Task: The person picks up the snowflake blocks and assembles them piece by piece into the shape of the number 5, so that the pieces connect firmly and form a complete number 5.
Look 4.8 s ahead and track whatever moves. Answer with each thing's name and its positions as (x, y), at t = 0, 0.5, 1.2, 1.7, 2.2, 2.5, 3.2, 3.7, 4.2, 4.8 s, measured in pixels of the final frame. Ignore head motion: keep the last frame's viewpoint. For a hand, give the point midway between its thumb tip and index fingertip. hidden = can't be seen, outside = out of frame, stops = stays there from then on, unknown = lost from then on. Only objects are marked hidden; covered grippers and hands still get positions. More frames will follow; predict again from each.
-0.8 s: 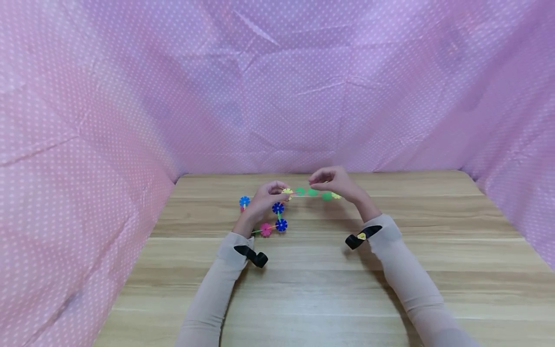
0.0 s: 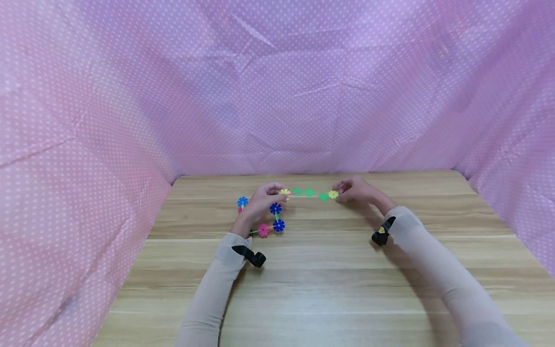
yellow snowflake block: (333, 195) (335, 196) (327, 190) (307, 184) (304, 185) stops
right hand: (335, 195) (335, 197) (326, 190) (307, 182) stops

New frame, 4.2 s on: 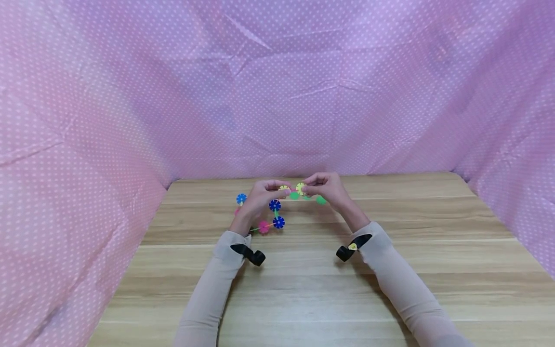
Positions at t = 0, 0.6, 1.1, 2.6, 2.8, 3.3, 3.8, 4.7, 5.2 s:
green snowflake block: (321, 200) (321, 200) (321, 200) (320, 199) (321, 200) (322, 200) (310, 189) (302, 185) (299, 187)
right hand: (301, 187) (300, 186) (301, 187) (319, 202) (320, 202) (322, 200) (309, 188) (301, 185) (299, 186)

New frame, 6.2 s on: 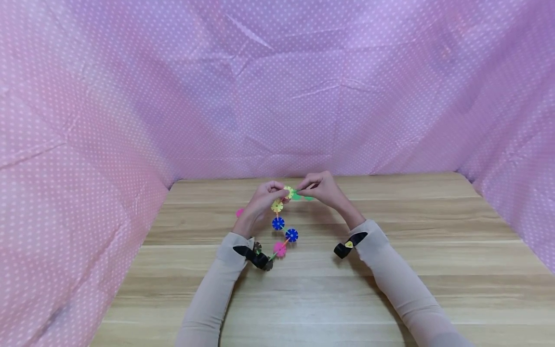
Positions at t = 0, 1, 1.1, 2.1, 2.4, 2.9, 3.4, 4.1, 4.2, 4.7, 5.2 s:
right hand: (296, 191) (294, 192) (294, 192) (311, 193) (309, 196) (307, 197) (312, 200) (315, 198) (314, 198) (307, 190) (304, 190)

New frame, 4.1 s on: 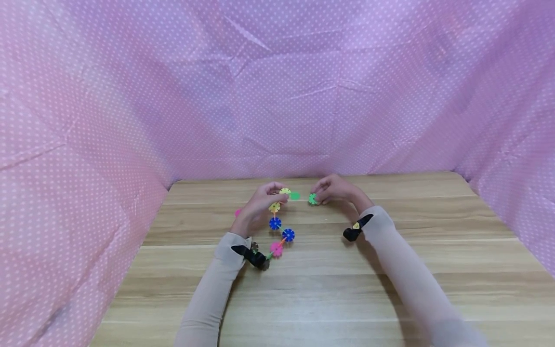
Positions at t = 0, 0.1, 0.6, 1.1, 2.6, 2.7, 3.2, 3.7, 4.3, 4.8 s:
green snowflake block: (314, 200) (312, 198) (305, 190) (301, 189) (299, 190) (299, 190) (297, 190) (295, 189) stops
right hand: (313, 198) (312, 197) (305, 190) (302, 189) (299, 189) (299, 189) (298, 189) (295, 187) (298, 185) (302, 195)

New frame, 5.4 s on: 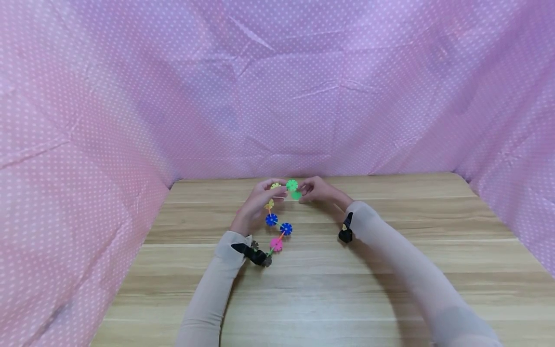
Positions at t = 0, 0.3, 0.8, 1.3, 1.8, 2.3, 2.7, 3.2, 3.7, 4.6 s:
multicolored snowflake block assembly: (271, 220) (272, 219) (273, 220) (273, 222) (282, 223) stops
green snowflake block: (297, 196) (296, 195) (299, 198) (302, 196) (302, 189) (298, 186) (297, 186) (295, 185) stops
right hand: (297, 198) (296, 197) (298, 200) (302, 196) (301, 188) (297, 188) (298, 187) (295, 187) stops

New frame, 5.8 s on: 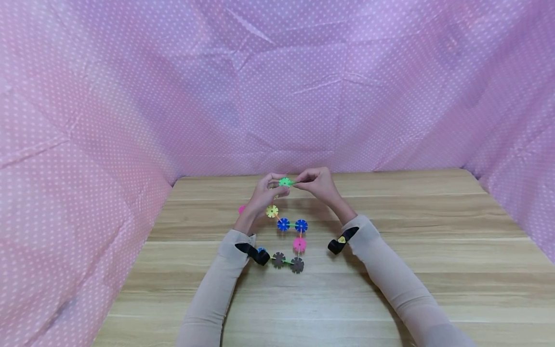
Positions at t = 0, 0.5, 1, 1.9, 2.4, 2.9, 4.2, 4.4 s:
multicolored snowflake block assembly: (284, 225) (285, 226) (284, 226) (275, 221) (257, 223) (249, 230) (267, 223) (273, 218)
green snowflake block: (284, 182) (285, 183) (285, 183) (275, 178) (253, 180) (247, 186) (269, 177) (270, 172)
green snowflake block: (291, 182) (292, 183) (292, 184) (283, 179) (262, 180) (255, 187) (276, 176) (279, 174)
pink snowflake block: (242, 209) (242, 209) (242, 209) (242, 209) (242, 209) (242, 209) (290, 198) (293, 188)
left hand: (285, 183) (285, 183) (285, 185) (275, 179) (252, 181) (245, 187) (271, 179) (272, 174)
right hand: (291, 184) (292, 185) (293, 185) (289, 181) (271, 199) (246, 212) (288, 197) (292, 187)

